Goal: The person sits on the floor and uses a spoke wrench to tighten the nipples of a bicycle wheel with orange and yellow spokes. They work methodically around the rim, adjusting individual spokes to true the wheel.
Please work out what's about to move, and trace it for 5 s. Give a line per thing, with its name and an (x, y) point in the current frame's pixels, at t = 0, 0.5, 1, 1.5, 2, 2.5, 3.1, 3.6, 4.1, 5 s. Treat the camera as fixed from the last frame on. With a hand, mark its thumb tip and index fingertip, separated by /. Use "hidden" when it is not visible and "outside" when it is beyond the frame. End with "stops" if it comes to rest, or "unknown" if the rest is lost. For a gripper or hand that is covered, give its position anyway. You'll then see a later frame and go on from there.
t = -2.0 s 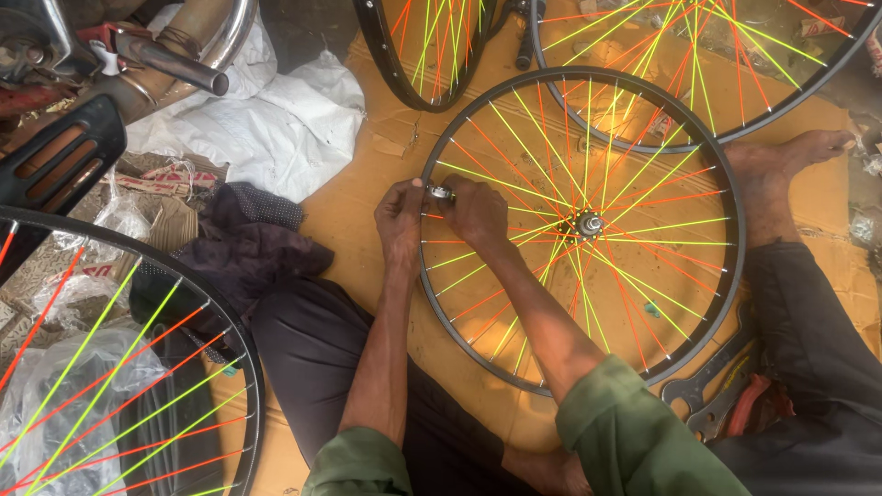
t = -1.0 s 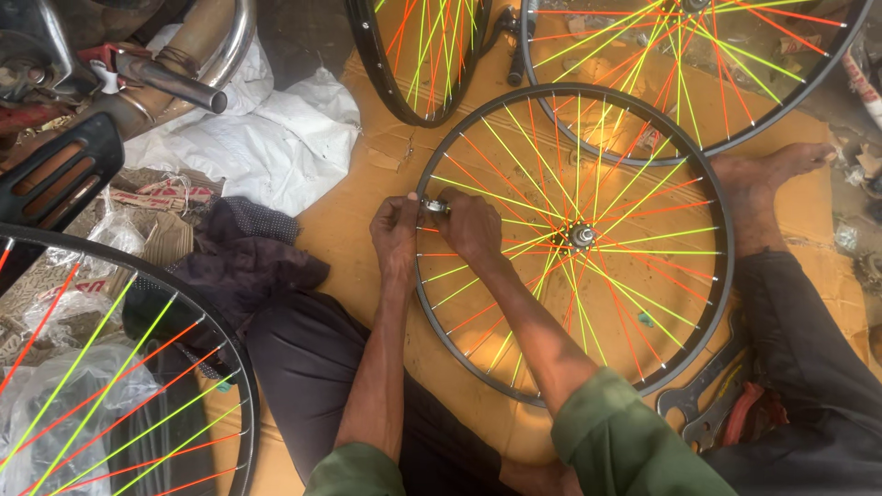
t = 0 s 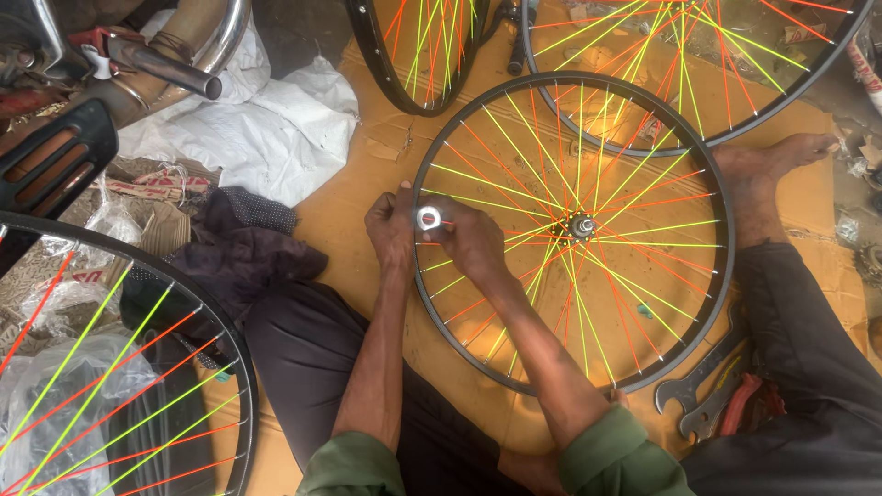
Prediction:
round silver spoke wrench: (429, 218) (431, 219) (429, 223) (442, 221) (437, 219) (441, 244) (431, 183) stops
left hand: (404, 182)/(407, 214) (406, 182)/(413, 211) (405, 181)/(410, 212) (407, 182)/(408, 212) (406, 182)/(409, 213) (406, 181)/(412, 211) (414, 183)/(422, 182) stops
right hand: (430, 229)/(432, 214) (428, 227)/(443, 213) (432, 228)/(443, 212) (432, 234)/(442, 216) (428, 228)/(440, 218) (438, 249)/(430, 239) (432, 188)/(444, 184) (430, 192)/(445, 183) stops

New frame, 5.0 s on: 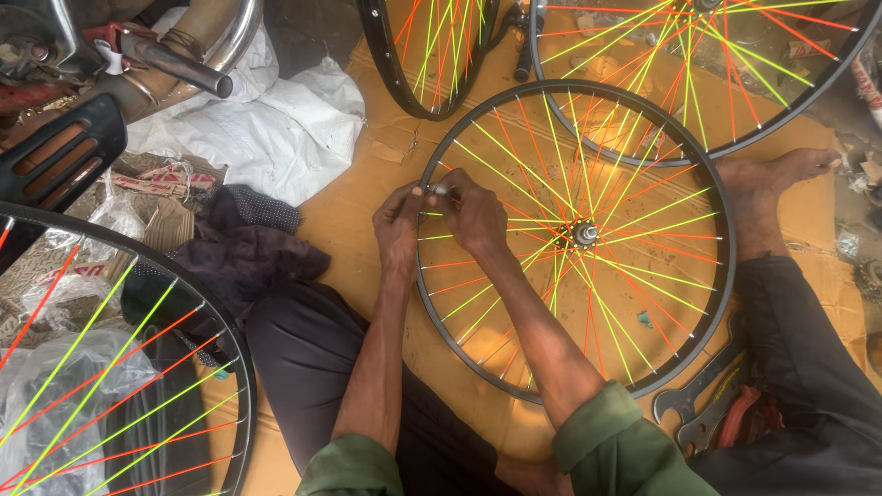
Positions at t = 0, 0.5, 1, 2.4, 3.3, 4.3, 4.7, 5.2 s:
round silver spoke wrench: (438, 190) (453, 207) (434, 216) stops
left hand: (417, 190)/(425, 185) (413, 184)/(412, 211) stops
right hand: (435, 201)/(446, 193) (447, 218)/(452, 193) (439, 227)/(444, 212) (429, 229)/(443, 211) (431, 221)/(449, 208) (433, 198)/(446, 208) (437, 218)/(447, 202) (430, 227)/(437, 216)

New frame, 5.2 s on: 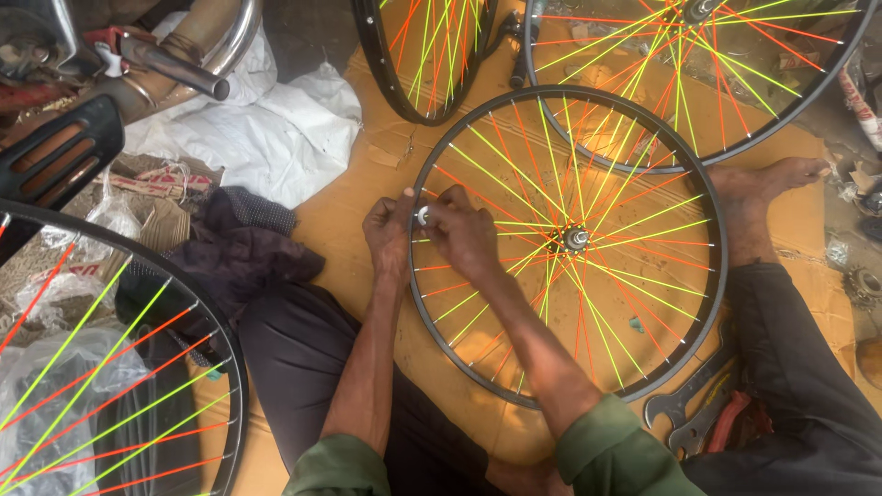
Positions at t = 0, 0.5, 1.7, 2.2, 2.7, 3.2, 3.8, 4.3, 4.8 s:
round silver spoke wrench: (425, 215) (426, 217) (439, 228) (432, 237) (435, 201) stops
left hand: (407, 190)/(404, 213) (409, 190)/(405, 215) (410, 191)/(404, 215) (410, 185)/(410, 206) (410, 193)/(419, 195) stops
right hand: (425, 230)/(432, 219) (424, 204)/(440, 217) (441, 241)/(436, 221) (431, 241)/(429, 224) (435, 209)/(445, 198) (431, 211)/(439, 198) (429, 211)/(442, 194) (428, 209)/(442, 194) (428, 210)/(440, 202)

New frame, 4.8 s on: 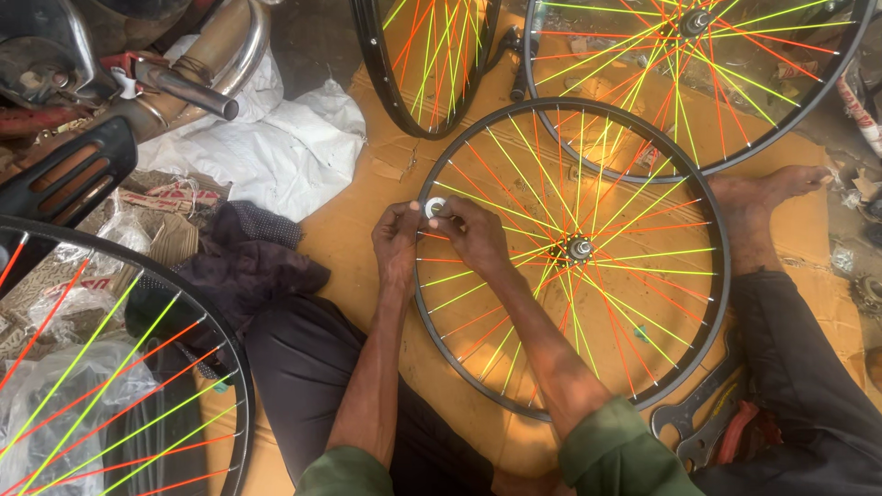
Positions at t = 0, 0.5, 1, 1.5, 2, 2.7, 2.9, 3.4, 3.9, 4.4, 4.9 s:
round silver spoke wrench: (436, 208) (436, 207) (432, 209) (436, 210) (448, 233) (430, 232) (430, 237) (432, 237) (439, 234) (431, 254) (430, 215)
left hand: (414, 204)/(421, 211) (415, 203)/(423, 210) (415, 203)/(422, 211) (415, 203)/(422, 209) (404, 201)/(410, 228) (408, 203)/(407, 235) (407, 201)/(405, 234) (408, 203)/(410, 233) (410, 201)/(409, 231) (410, 201)/(412, 224) (404, 206)/(417, 211)
right hand: (431, 221)/(443, 214) (431, 220)/(444, 206) (432, 217)/(444, 200) (428, 222)/(442, 211) (445, 238)/(448, 219) (425, 242)/(446, 230) (428, 246)/(442, 233) (429, 244)/(439, 232) (438, 252)/(439, 232) (432, 267)/(432, 253) (425, 222)/(438, 211)

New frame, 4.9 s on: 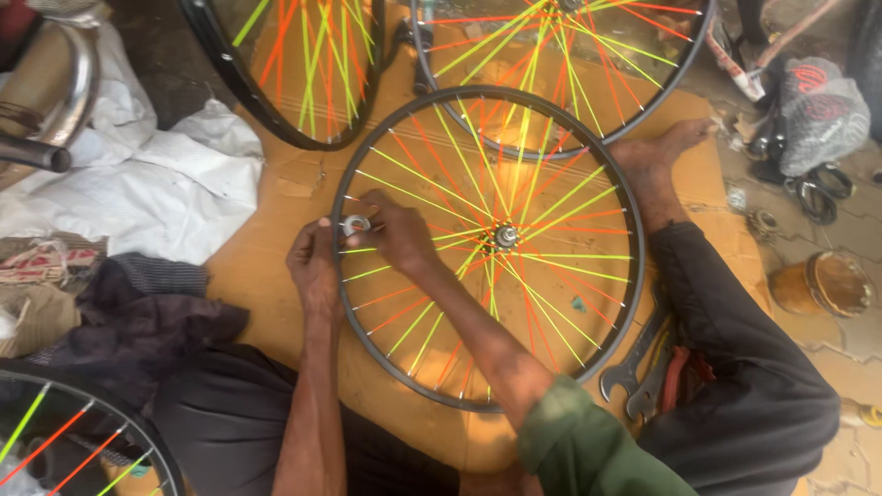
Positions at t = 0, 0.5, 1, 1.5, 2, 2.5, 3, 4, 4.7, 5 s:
round silver spoke wrench: (356, 225) (349, 227) (347, 228) (357, 226) (353, 225) (346, 229) (344, 253) (358, 250) (361, 247) (354, 244)
left hand: (324, 221)/(340, 224) (321, 223)/(334, 230) (320, 223)/(333, 230) (330, 219)/(344, 226) (329, 219)/(339, 221) (321, 221)/(325, 249) (313, 221)/(318, 257) (324, 216)/(326, 254) stops
right hand: (352, 234)/(363, 220) (344, 235)/(354, 221) (347, 239)/(352, 230) (351, 233)/(366, 226) (351, 231)/(364, 226) (343, 239)/(354, 227) (348, 266)/(341, 243) (363, 262)/(371, 238) (363, 255)/(373, 236) (358, 257)/(370, 238)

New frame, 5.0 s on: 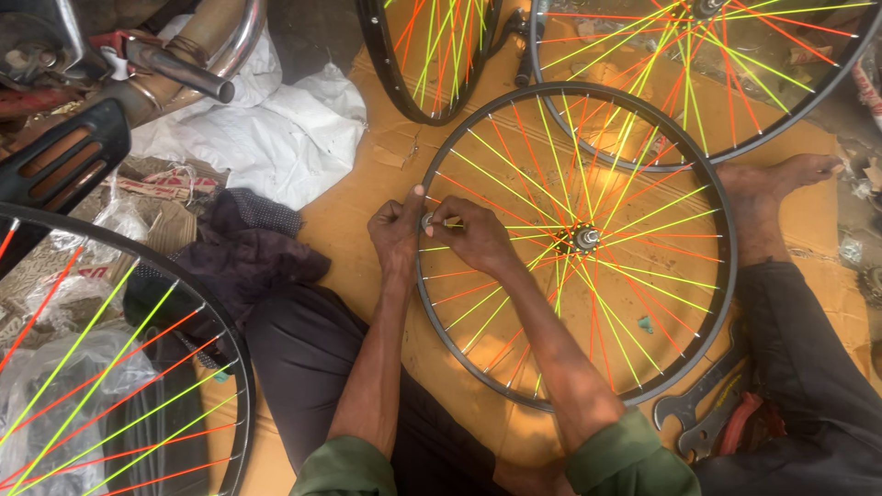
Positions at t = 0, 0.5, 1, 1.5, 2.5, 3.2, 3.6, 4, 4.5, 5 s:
black bicycle wheel with orange and yellow spokes: (577, 244) (576, 245) (577, 245) (577, 245) (572, 245) (560, 251) (559, 251) (558, 252) (568, 247) (574, 247)
round silver spoke wrench: (429, 222) (429, 221) (428, 222) (434, 223) (428, 216) (422, 207) (429, 205) (427, 207) (434, 202) (435, 204)
left hand: (416, 189)/(406, 226) (414, 191)/(406, 227) (415, 189)/(406, 226) (414, 189)/(407, 226) (406, 189)/(410, 215) (406, 198)/(413, 200) (406, 196)/(409, 202) (405, 197)/(411, 203) (406, 194)/(415, 201) (408, 193)/(421, 202)
right hand: (430, 234)/(445, 219) (426, 234)/(445, 218) (428, 232)/(443, 218) (430, 240)/(439, 226) (434, 221)/(437, 215) (431, 220)/(428, 195) (421, 221)/(435, 208) (422, 222)/(433, 209) (427, 219)/(439, 199) (432, 212)/(442, 196)

